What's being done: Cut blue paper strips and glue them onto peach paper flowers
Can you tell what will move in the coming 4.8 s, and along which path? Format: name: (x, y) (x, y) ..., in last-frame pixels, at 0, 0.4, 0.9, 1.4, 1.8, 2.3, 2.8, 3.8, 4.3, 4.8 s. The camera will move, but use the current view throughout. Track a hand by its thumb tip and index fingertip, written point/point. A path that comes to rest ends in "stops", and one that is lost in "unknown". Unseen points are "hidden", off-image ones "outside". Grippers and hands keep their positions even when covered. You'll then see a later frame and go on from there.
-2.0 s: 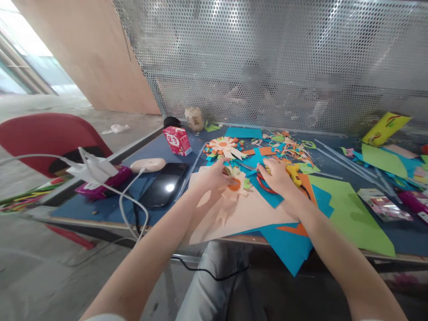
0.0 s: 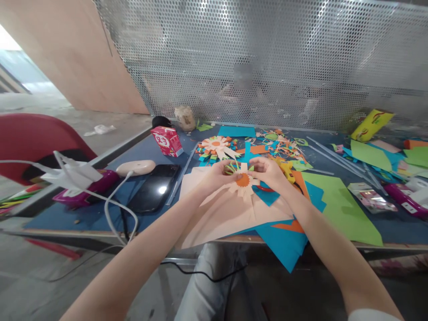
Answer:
blue paper strip: (247, 152) (253, 148) (258, 149) (259, 152) stops
left hand: (242, 177)/(239, 169) (245, 174)/(238, 171) (242, 169)/(238, 166) (242, 169)/(236, 168) (249, 170)/(240, 168) (246, 169)/(237, 169) (246, 169)/(239, 169) (248, 170)/(235, 170) (245, 170)/(238, 156) (245, 170)/(238, 155)
right hand: (247, 174)/(249, 165) (250, 169)/(253, 163) (253, 166)/(256, 161) (252, 168)/(255, 163) (248, 171)/(254, 166) (251, 163)/(253, 164) (250, 165)/(255, 166) (252, 164)/(255, 165) (249, 170)/(252, 167) (250, 167)/(254, 165)

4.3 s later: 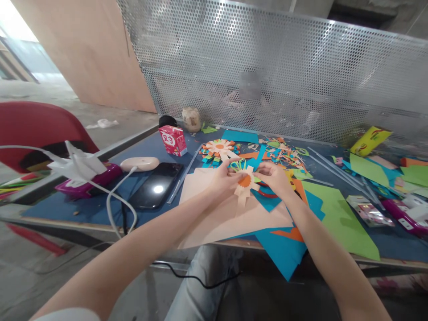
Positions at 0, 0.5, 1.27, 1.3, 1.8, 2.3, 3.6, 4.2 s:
peach paper flower with green loops: (245, 181) (245, 182) (239, 188) stops
blue paper strip: (259, 158) (259, 158) (244, 168) (238, 165) (236, 163) (253, 184) (222, 149) (220, 148)
yellow hot glue gun: (290, 176) (290, 176) (290, 176) (290, 176) (290, 176) (286, 169) (253, 157) (253, 159)
left hand: (249, 174)/(241, 161) (248, 174)/(241, 160) (244, 169)/(237, 177) (243, 169)/(236, 177) (242, 168)/(236, 176) (252, 188)/(252, 193) (227, 148)/(224, 153) (224, 147)/(220, 154)
right hand: (252, 175)/(255, 172) (253, 172)/(257, 171) (269, 167)/(270, 170) (275, 167)/(277, 168) (287, 178)/(287, 178) (285, 172)/(284, 171) (257, 168)/(259, 171) (257, 170)/(259, 170)

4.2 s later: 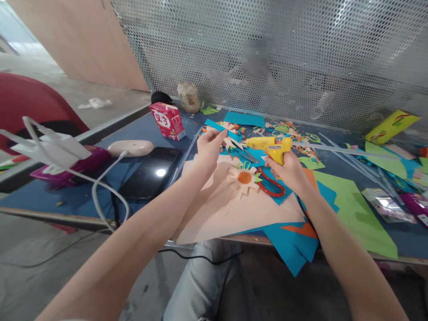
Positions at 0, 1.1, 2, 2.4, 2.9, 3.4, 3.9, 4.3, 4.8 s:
peach paper flower with green loops: (244, 177) (244, 177) (244, 177) (244, 177) (244, 177) (245, 178) (250, 171) (256, 163) (253, 161)
blue paper strip: (223, 131) (225, 132) (233, 136) (248, 145) (257, 154) (272, 147) (293, 135) (317, 146) (304, 177)
yellow hot glue gun: (269, 146) (272, 146) (303, 148) (302, 159) (312, 162) (312, 162) hidden hidden hidden
left hand: (228, 131)/(223, 139) (231, 132)/(225, 139) (240, 137)/(231, 143) (255, 152)/(246, 152) (261, 160)/(253, 159) (241, 182)/(228, 173) unknown
right hand: (266, 158)/(268, 159) (267, 158)/(269, 155) (299, 150)/(301, 161) (298, 149)/(302, 154) (262, 166)/(263, 169) (272, 157)/(273, 158) (285, 145)/(284, 146) (293, 149)/(294, 153) (282, 165)/(280, 163)

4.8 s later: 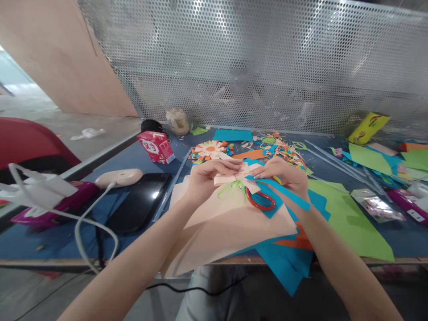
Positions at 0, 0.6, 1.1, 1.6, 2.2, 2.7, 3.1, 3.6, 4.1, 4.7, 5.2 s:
peach paper flower with green loops: (235, 179) (240, 173) (244, 173) (244, 173) (244, 173) (245, 175) (242, 172) (239, 165) (238, 170) (230, 154) (230, 155)
blue paper strip: (282, 190) (277, 155) (277, 149) (279, 155) (277, 149) (277, 150) (272, 167) (264, 199) (263, 194) (246, 181) (247, 170)
left hand: (237, 183)/(234, 176) (239, 176)/(235, 173) (242, 177)/(236, 173) (244, 179)/(238, 173) (242, 177)/(237, 173) (243, 179)/(238, 174) (237, 174)/(236, 173) (236, 175)/(232, 169) (226, 156)/(235, 163) (229, 161)/(220, 149) (234, 166)/(221, 151)
right hand: (262, 180)/(258, 179) (261, 171)/(261, 171) (264, 163)/(267, 170) (256, 171)/(262, 167) (262, 163)/(265, 169) (259, 166)/(265, 171) (258, 174)/(257, 176) (256, 180)/(250, 179) (259, 178)/(250, 176) (254, 181)/(253, 181) (251, 174)/(257, 172)

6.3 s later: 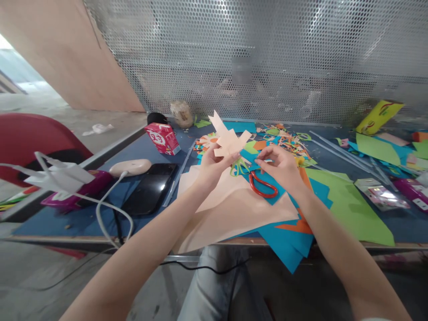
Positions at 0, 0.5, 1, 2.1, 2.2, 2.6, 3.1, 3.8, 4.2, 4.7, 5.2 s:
peach paper flower with green loops: (231, 145) (230, 149) (232, 149) (228, 146) (228, 145) (226, 146) (224, 147) (224, 146) stops
yellow hot glue gun: hidden hidden (293, 163) (293, 147) (297, 136) (266, 141) (264, 142) (265, 140) (266, 139) (264, 140) (261, 141)
left hand: (239, 156)/(231, 144) (240, 157)/(232, 149) (240, 158)/(232, 151) (233, 149)/(226, 158) (233, 149)/(226, 158) (233, 149)/(220, 161) (232, 149)/(223, 157) (231, 149)/(224, 155) (230, 148)/(225, 153) (229, 147)/(221, 155) (229, 147)/(221, 156)
right hand: (256, 161)/(262, 158) (255, 163)/(260, 159) (252, 165)/(256, 157) (293, 157)/(296, 154) (295, 150)/(301, 144) (265, 157)/(278, 141) (267, 155)/(274, 144) (271, 153)/(273, 145) (272, 153)/(275, 144) (272, 153)/(273, 145) (271, 154)/(270, 147)

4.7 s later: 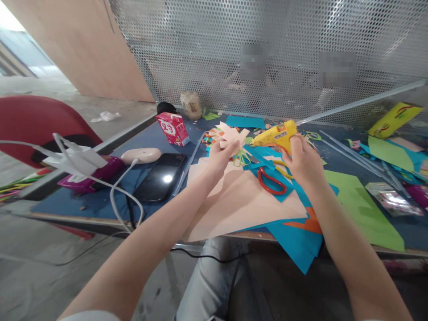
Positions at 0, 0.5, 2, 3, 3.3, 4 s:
peach paper flower with green loops: (233, 139) (233, 140) (252, 147) (261, 158) (268, 159) (263, 157)
blue paper strip: (253, 153) (253, 154) (259, 174) (254, 145) (258, 152) (263, 157)
yellow hot glue gun: (277, 136) (274, 137) (288, 155) hidden hidden hidden
left hand: (240, 141)/(232, 148) (241, 141)/(232, 149) (252, 150)/(244, 150) (258, 164)/(251, 133) (257, 164)/(260, 149) (255, 168)/(258, 156)
right hand: (284, 150)/(286, 142) (283, 151)/(283, 144) (285, 153)/(290, 143) (269, 158)/(269, 158) (274, 160)/(270, 159) (275, 157)/(273, 158)

